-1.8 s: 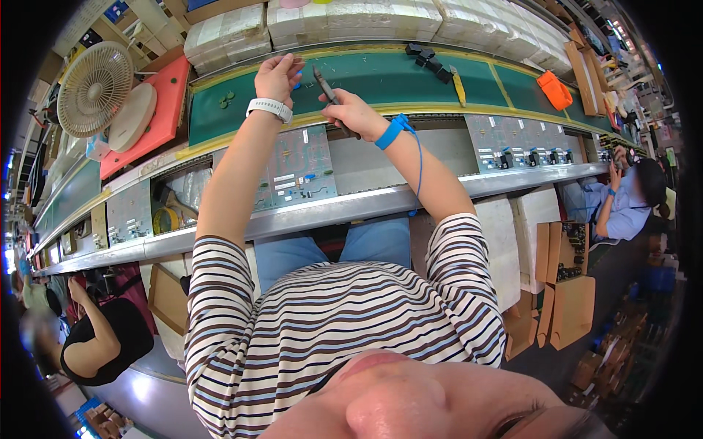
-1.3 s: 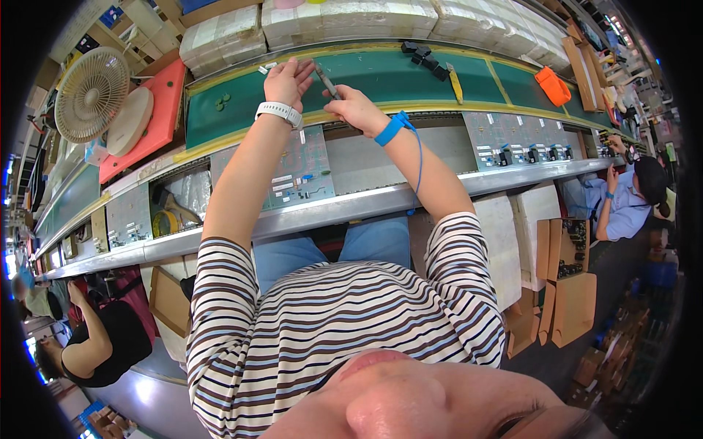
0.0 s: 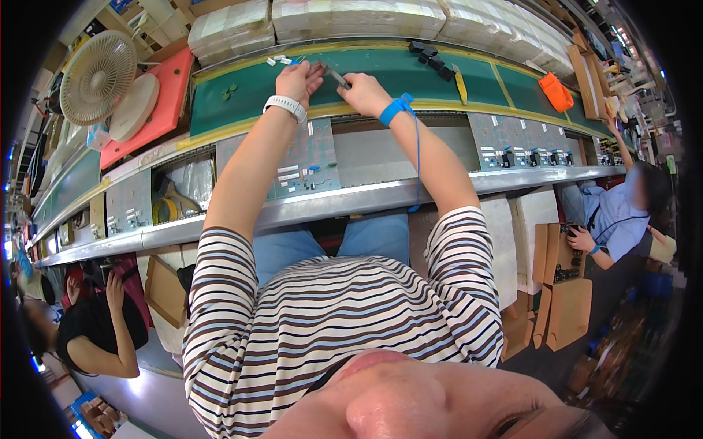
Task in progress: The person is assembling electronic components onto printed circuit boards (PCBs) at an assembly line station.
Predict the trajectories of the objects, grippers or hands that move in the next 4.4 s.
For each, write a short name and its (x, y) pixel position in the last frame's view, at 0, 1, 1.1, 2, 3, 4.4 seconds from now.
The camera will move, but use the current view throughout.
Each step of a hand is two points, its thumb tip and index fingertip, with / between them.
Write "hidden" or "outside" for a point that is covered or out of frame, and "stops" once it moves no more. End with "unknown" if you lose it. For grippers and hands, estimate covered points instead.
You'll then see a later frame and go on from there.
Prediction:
blue disc capacitor: (294, 64) hidden hidden (273, 161) (263, 164) hidden
left hand: (306, 61)/(308, 63) (268, 199)/(264, 184) (288, 215)/(283, 201) (301, 210)/(290, 194) (297, 211)/(285, 198) (295, 212)/(288, 197)
right hand: (337, 89)/(343, 89) (265, 162)/(258, 154) (265, 164)/(259, 156) (270, 167)/(269, 163) (261, 168)/(260, 164) (270, 171)/(267, 169)

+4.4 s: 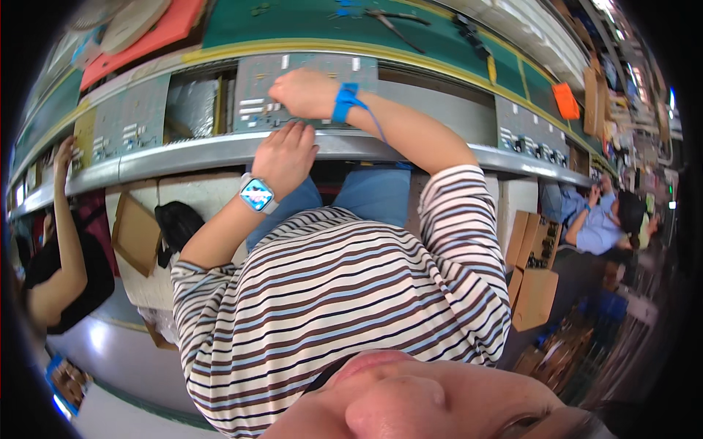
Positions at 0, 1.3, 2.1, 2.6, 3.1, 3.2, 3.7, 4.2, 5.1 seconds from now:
grey-green circuit board panel: (308, 93) (308, 93) (308, 93) (308, 93) (308, 93) (308, 93) (308, 93) (345, 92) (384, 91)
black box relay: hidden (347, 84) (329, 109) (324, 113) (325, 115) (326, 117) (438, 123) stops
black box relay: hidden hidden (437, 120) (421, 126) (414, 125) (410, 126) (406, 120) (407, 121) (451, 124)
left hand: (313, 148)/(309, 130) (365, 97)/(357, 69) (330, 119)/(341, 100) (325, 120)/(331, 107) (327, 121)/(334, 106) (327, 124)/(334, 110) (279, 122)/(276, 106) (221, 134)/(215, 121) (309, 162)/(308, 129)
right hand: (288, 101)/(284, 98) (373, 103)/(378, 86) (430, 121)/(427, 102) (417, 137)/(416, 115) (412, 133)/(414, 114) (407, 134)/(408, 116) (405, 130)/(404, 112) (406, 132)/(407, 113) (308, 116)/(314, 112)

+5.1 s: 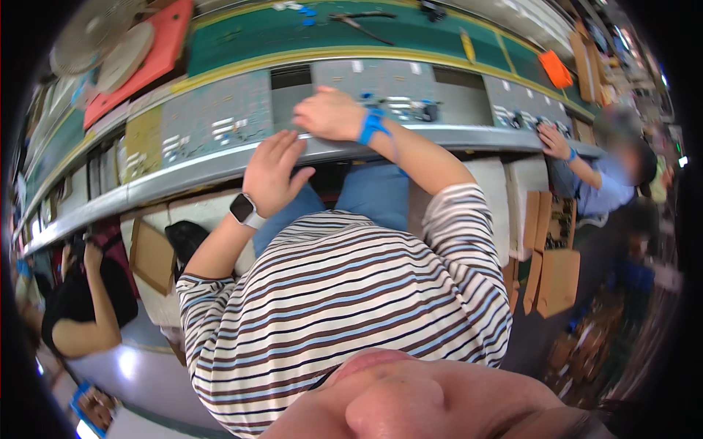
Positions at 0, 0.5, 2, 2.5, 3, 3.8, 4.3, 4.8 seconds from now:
grey-green circuit board panel: (376, 90) (419, 93) (436, 96) stops
small white rectangular component: hidden hidden (251, 77) (249, 88) (249, 87) (255, 91) stops
small white rectangular component: hidden hidden (179, 66) hidden hidden hidden (160, 121) (160, 121)
small white rectangular component: hidden hidden (225, 33) (225, 33) (225, 33) (225, 33) (206, 56) (188, 80)
left hand: (304, 167)/(298, 137) (125, 149)/(121, 152) (184, 64)/(185, 56) (162, 115)/(159, 114) (163, 115)/(161, 114) (212, 47)/(214, 43) (243, 25)/(244, 19) (194, 79)/(192, 75)
right hand: (299, 124)/(305, 120) (371, 107)/(372, 102) (249, 77)/(245, 71) (245, 84)/(244, 81) (245, 82)/(248, 79) (250, 87)/(252, 85) stops

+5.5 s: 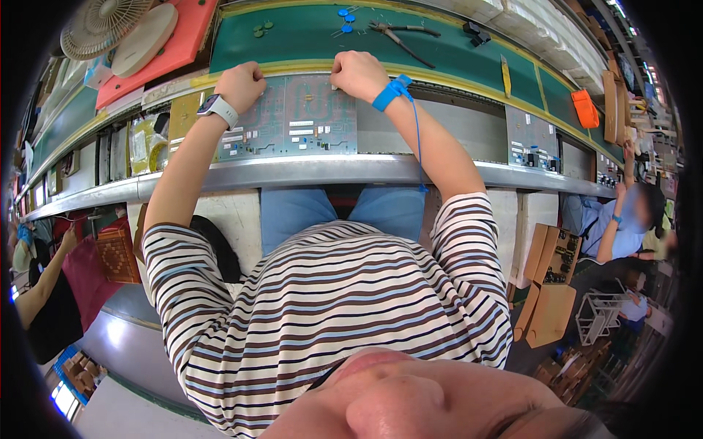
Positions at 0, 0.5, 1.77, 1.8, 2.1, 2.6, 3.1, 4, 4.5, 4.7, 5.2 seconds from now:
green disc component: (258, 34) (258, 34) (364, 119) (363, 119) (361, 120) (359, 120) (356, 121) hidden hidden hidden hidden
green disc component: (268, 25) (268, 25) hidden hidden hidden hidden hidden hidden hidden (273, 121) (277, 126)
left hand: (261, 80)/(258, 80) (261, 65)/(258, 65) (303, 92)/(312, 81) (318, 123)/(328, 111) (351, 162)/(354, 157) (348, 163)/(357, 154) (349, 162)/(356, 156) (323, 140)/(320, 120) (283, 139)/(285, 120) (269, 148)/(270, 127) (283, 163)/(292, 143)

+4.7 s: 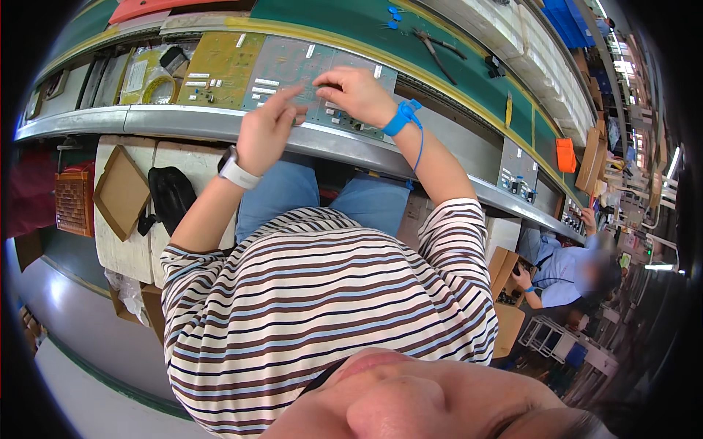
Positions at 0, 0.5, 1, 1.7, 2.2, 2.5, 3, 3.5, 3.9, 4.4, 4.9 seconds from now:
green disc component: hidden hidden hidden (270, 89) (256, 74) (258, 74) (257, 75) (256, 79) hidden hidden hidden
left hand: (293, 112)/(299, 92) (301, 132)/(318, 114) (306, 133)/(313, 123) (256, 84)/(264, 67) (258, 113)/(252, 103) (261, 113)/(255, 105) (260, 113)/(258, 101) stops
right hand: (320, 91)/(315, 82) (323, 94)/(317, 90) (321, 94)/(315, 89) (265, 95)/(265, 83) (255, 77)/(254, 72) (257, 78)/(256, 72) (257, 78)/(255, 75) (256, 79)/(254, 76) (255, 82)/(253, 80) stops

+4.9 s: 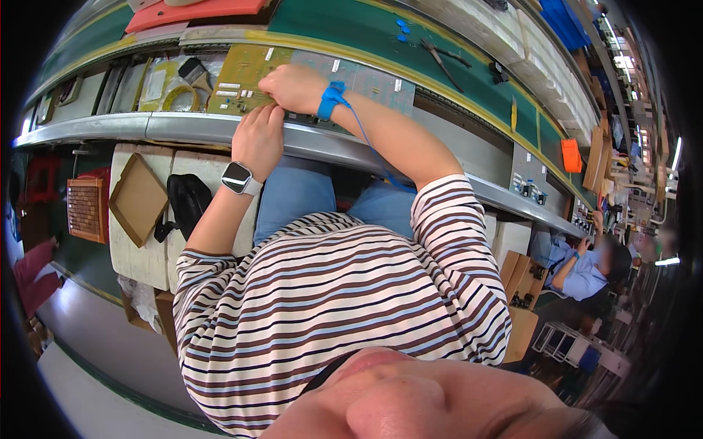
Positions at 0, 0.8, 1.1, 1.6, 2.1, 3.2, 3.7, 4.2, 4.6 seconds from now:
dark-handled cutting pliers: (440, 58) (435, 58) (467, 56) (447, 63) (450, 65) (436, 67) (434, 60) (443, 61) (448, 57)
blue disc capacitor: hidden (396, 21) (394, 23) (408, 22) (424, 37) (389, 24) hidden hidden hidden
blue disc capacitor: hidden hidden hidden hidden hidden (388, 18) (386, 17) (384, 15) (417, 22)
left hand: (279, 121)/(279, 109) (394, 44)/(396, 39) (384, 34)/(386, 33) (410, 17)/(405, 13) (425, 29)/(425, 31) (390, 28)/(389, 29) (389, 30)/(383, 22) (371, 17)/(369, 11) (419, 12)/(415, 11)
right hand: (272, 95)/(272, 94) (432, 71)/(443, 56) (453, 60)/(457, 56) (422, 78)/(422, 70) (428, 79)/(426, 70) (431, 79)/(432, 80) (430, 79)/(436, 71) (429, 77)/(437, 69) (423, 67)/(421, 62)

